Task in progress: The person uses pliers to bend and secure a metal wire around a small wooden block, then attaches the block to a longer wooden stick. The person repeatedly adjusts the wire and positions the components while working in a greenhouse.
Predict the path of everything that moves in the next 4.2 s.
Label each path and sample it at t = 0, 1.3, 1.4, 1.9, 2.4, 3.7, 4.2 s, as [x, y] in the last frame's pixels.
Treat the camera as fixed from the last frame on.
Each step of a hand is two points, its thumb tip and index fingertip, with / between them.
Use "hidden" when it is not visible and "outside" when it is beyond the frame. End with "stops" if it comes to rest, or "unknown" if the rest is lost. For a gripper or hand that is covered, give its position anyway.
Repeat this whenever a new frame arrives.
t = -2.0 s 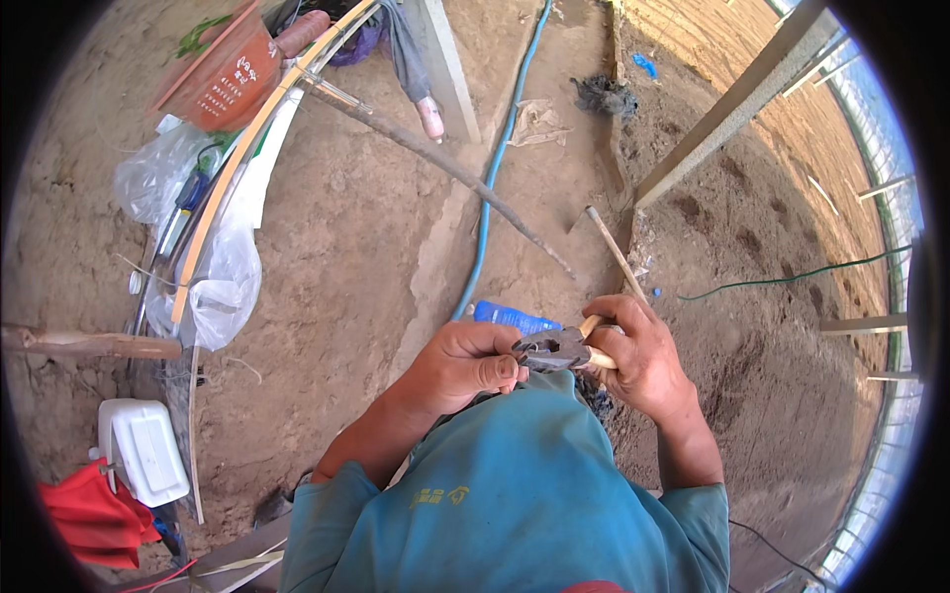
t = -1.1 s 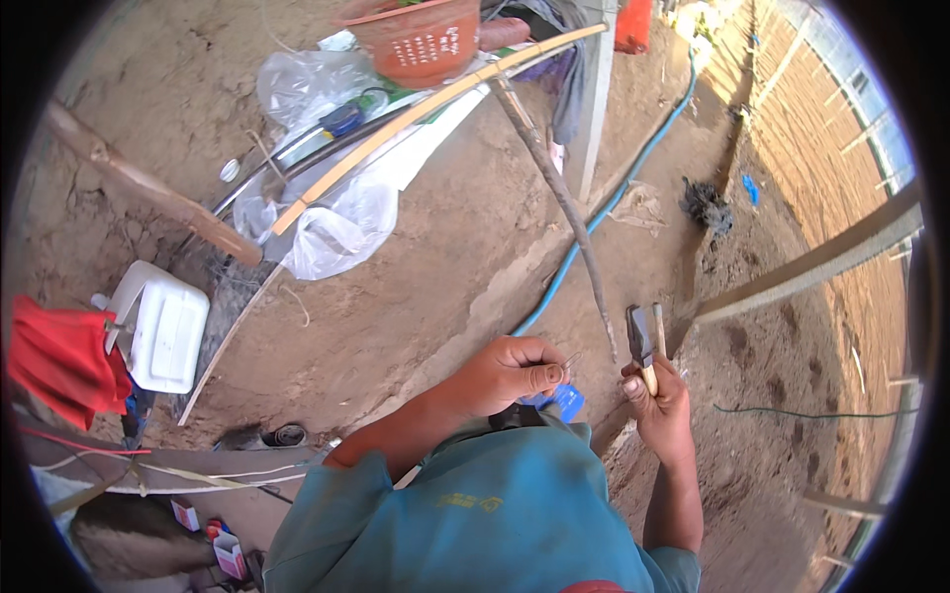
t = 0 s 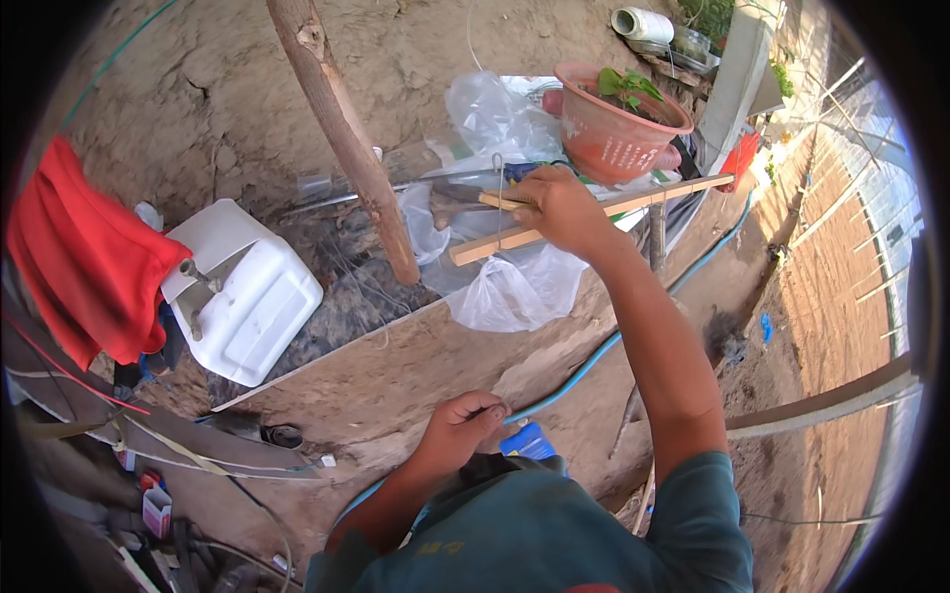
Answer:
long wooden slat with wire hook: [609, 208] [606, 205] [608, 205] [629, 221] [658, 249] [784, 355] [814, 355]
short thin tie wire: [502, 411] hidden hidden [580, 285] hidden hidden [800, 475]
left hand: [496, 411]/[502, 414] [496, 246]/[475, 232] [496, 246]/[475, 232] [539, 282]/[522, 261] [630, 299]/[623, 298] [804, 385]/[823, 392] [807, 402]/[827, 380]
right hand: [517, 215]/[514, 194] [538, 226]/[537, 239] [536, 223]/[534, 238] [577, 248]/[571, 258] [661, 271]/[655, 283] [805, 374]/[799, 381] [821, 439]/[807, 446]

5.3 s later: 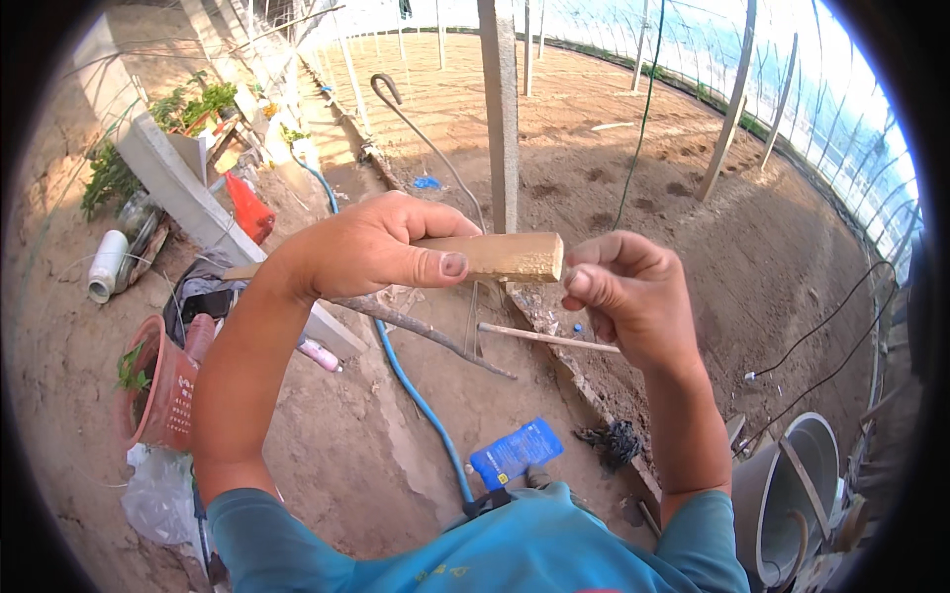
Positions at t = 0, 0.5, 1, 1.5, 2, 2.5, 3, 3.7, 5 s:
long wooden slat with wire hook: [445, 258] [433, 273] [427, 279] [427, 284] [420, 284] [409, 312] [395, 327] [393, 318] [367, 311]
short thin tie wire: [568, 271] [495, 186] [487, 192] [483, 205] [485, 199] [473, 234] [450, 249] [439, 252] [434, 311]
left hand: [472, 273]/[481, 260] [470, 297]/[480, 275] [469, 304]/[478, 284] [465, 316]/[477, 286] [462, 315]/[474, 283] [459, 277]/[462, 300] [450, 282]/[454, 303] [431, 276]/[438, 283] [428, 353]/[413, 283]
right hand: [565, 269]/[566, 265] [494, 144]/[495, 157] [486, 153]/[491, 164] [481, 163]/[475, 161] [483, 153]/[482, 148] [466, 187]/[470, 175] [435, 207]/[438, 197] [437, 217]/[440, 219] [426, 258]/[429, 261]

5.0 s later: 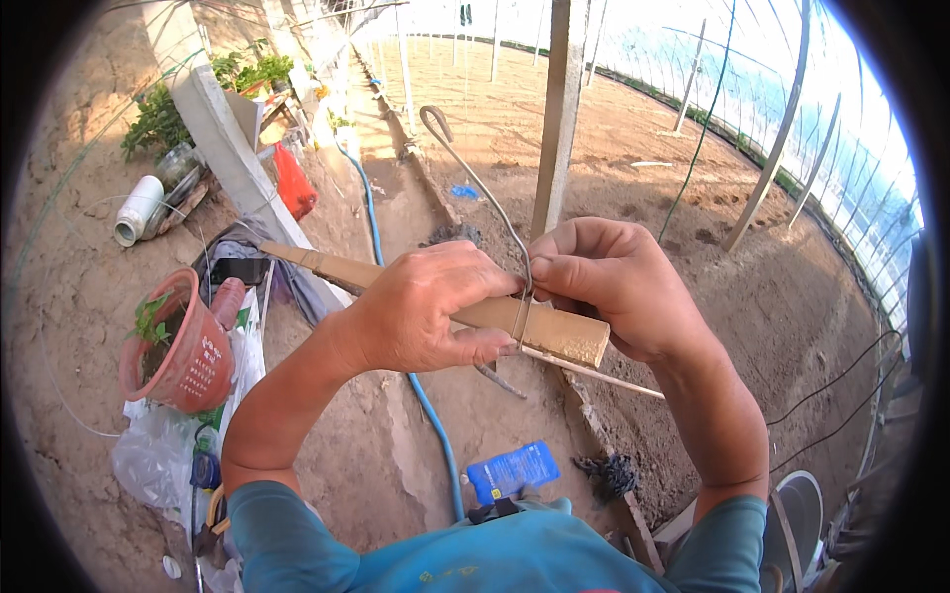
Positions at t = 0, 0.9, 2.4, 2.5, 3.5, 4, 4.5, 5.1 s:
long wooden slat with wire hook: [457, 304] [461, 302] [486, 291] [482, 289] [458, 288] [460, 286] [440, 301] [420, 314]
short thin tie wire: [524, 316] [499, 315] [486, 308] [484, 304] [492, 294] [497, 294] [474, 308] [429, 320]
left hand: [507, 354]/[503, 286] [508, 353]/[514, 279] [504, 322]/[501, 280] [505, 317]/[502, 279] [478, 306]/[494, 276] [475, 307]/[506, 240] [469, 348]/[477, 275] [430, 336]/[432, 288]
right hand: [532, 264]/[529, 267] [516, 275]/[521, 273] [462, 351]/[488, 322] [459, 343]/[487, 315] [469, 317]/[487, 301] [473, 321]/[482, 300] [454, 342]/[466, 327] [425, 358]/[464, 337]

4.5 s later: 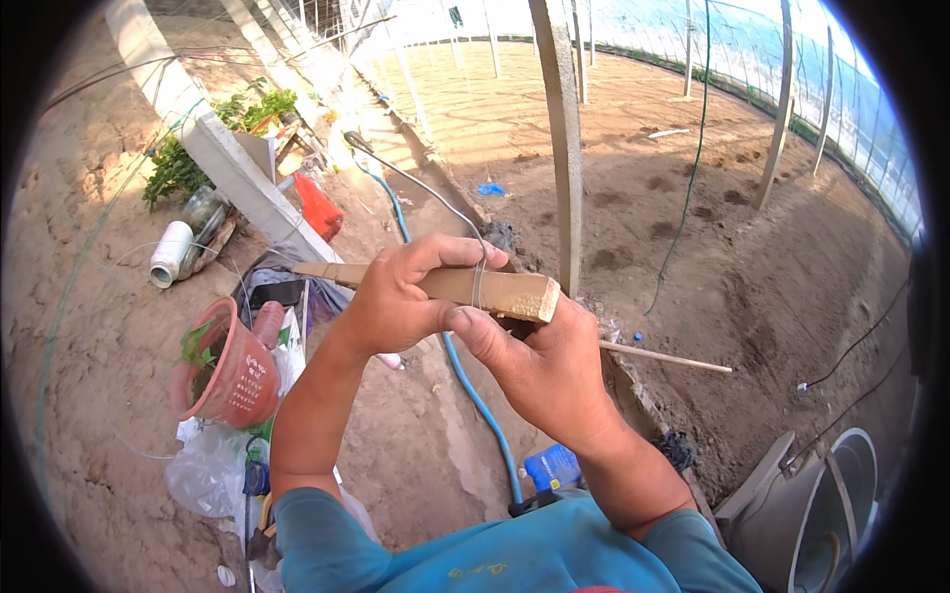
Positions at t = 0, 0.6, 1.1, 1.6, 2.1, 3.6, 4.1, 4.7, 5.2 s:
long wooden slat with wire hook: [445, 283] [431, 299] [451, 311] [455, 319] [435, 312] [392, 328] [391, 336] [556, 246] [471, 235]
short thin tie wire: [478, 286] [441, 304] [442, 324] [458, 340] [466, 337] [472, 374] [472, 383] [713, 264] [627, 249]
left hand: [480, 324]/[481, 257] [447, 320]/[440, 274] [455, 332]/[451, 293] [472, 349]/[469, 303] [472, 339]/[473, 300] [484, 415]/[476, 332] [487, 424]/[475, 342] [695, 293]/[709, 222] [632, 276]/[631, 213]
right hand: [458, 317]/[472, 304] [437, 337]/[475, 315] [455, 354]/[471, 331] [483, 356]/[471, 352] [462, 380]/[472, 341] [508, 370]/[493, 416] [488, 395]/[485, 340] [751, 245]/[700, 215] [677, 233]/[626, 175]

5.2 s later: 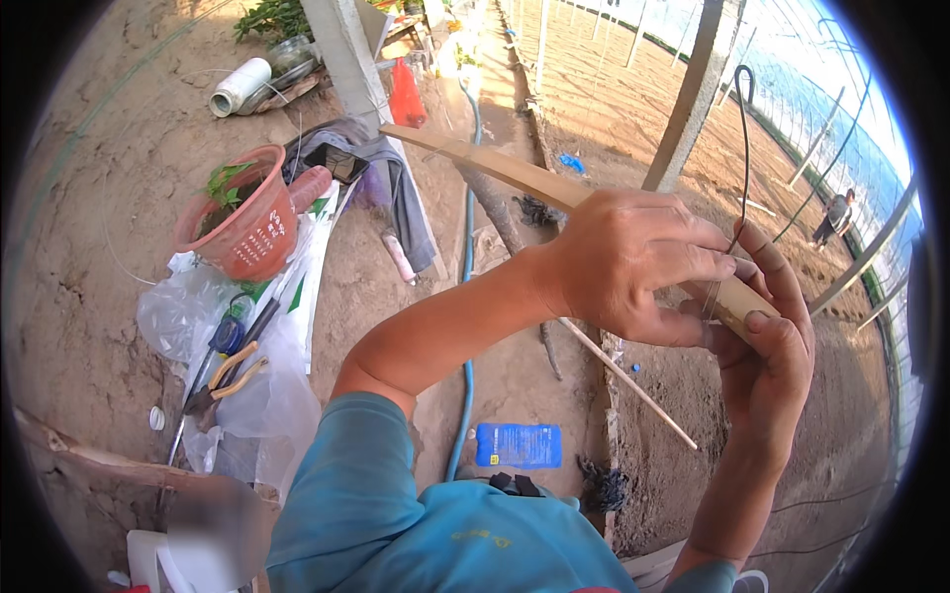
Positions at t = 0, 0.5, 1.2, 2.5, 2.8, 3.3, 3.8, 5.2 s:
long wooden slat with wire hook: [572, 197] [553, 166] [730, 306] [816, 474] [817, 472] [822, 472] [803, 472] [813, 448]
short thin tie wire: [711, 299] [675, 253] [808, 421] [810, 523] [814, 518] [807, 531] [814, 523] [803, 533]
left hand: [698, 326]/[736, 270] [663, 275]/[697, 230] [794, 419]/[829, 393] [809, 510]/[825, 501] [810, 506]/[825, 501] [800, 515]/[820, 518] [801, 514]/[824, 514] [798, 506]/[820, 516]
right hand: [765, 316]/[742, 231] [725, 260]/[707, 187] [831, 442]/[832, 372] [790, 548]/[800, 525] [796, 547]/[805, 523] [803, 553]/[796, 532] [807, 535]/[796, 540] [781, 540]/[803, 541]

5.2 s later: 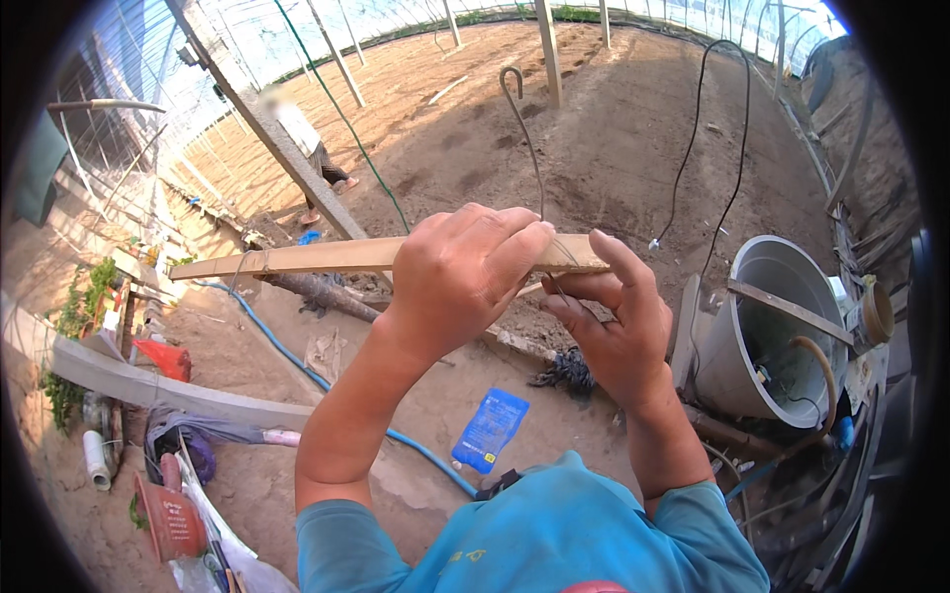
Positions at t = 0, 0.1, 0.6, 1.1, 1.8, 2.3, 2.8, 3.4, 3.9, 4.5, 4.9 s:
long wooden slat with wire hook: [386, 254] [385, 252] [373, 246] [381, 251] [389, 241] [385, 243] [378, 250] [366, 248] [370, 251] [379, 246] [379, 244]
short thin tie wire: [561, 259] [547, 261] [523, 255] [535, 271] [537, 269] [539, 268] [532, 283] [521, 295] [538, 291] [537, 289] [544, 284]
left hand: [518, 258]/[540, 230] [517, 257]/[537, 230] [503, 250]/[524, 227] [513, 259]/[535, 242] [531, 264]/[543, 250] [527, 275]/[533, 235] [512, 288]/[525, 253] [507, 296]/[511, 269] [512, 296]/[517, 264] [537, 295]/[536, 263] [535, 297]/[534, 261]
right hand: [543, 300]/[566, 265] [539, 299]/[556, 268] [553, 305]/[531, 271] [564, 311]/[551, 293] [530, 297]/[536, 285] [524, 321]/[526, 304] [511, 330]/[526, 322] [515, 350]/[524, 322] [543, 347]/[541, 325] [532, 339]/[525, 320] [540, 335]/[528, 313]

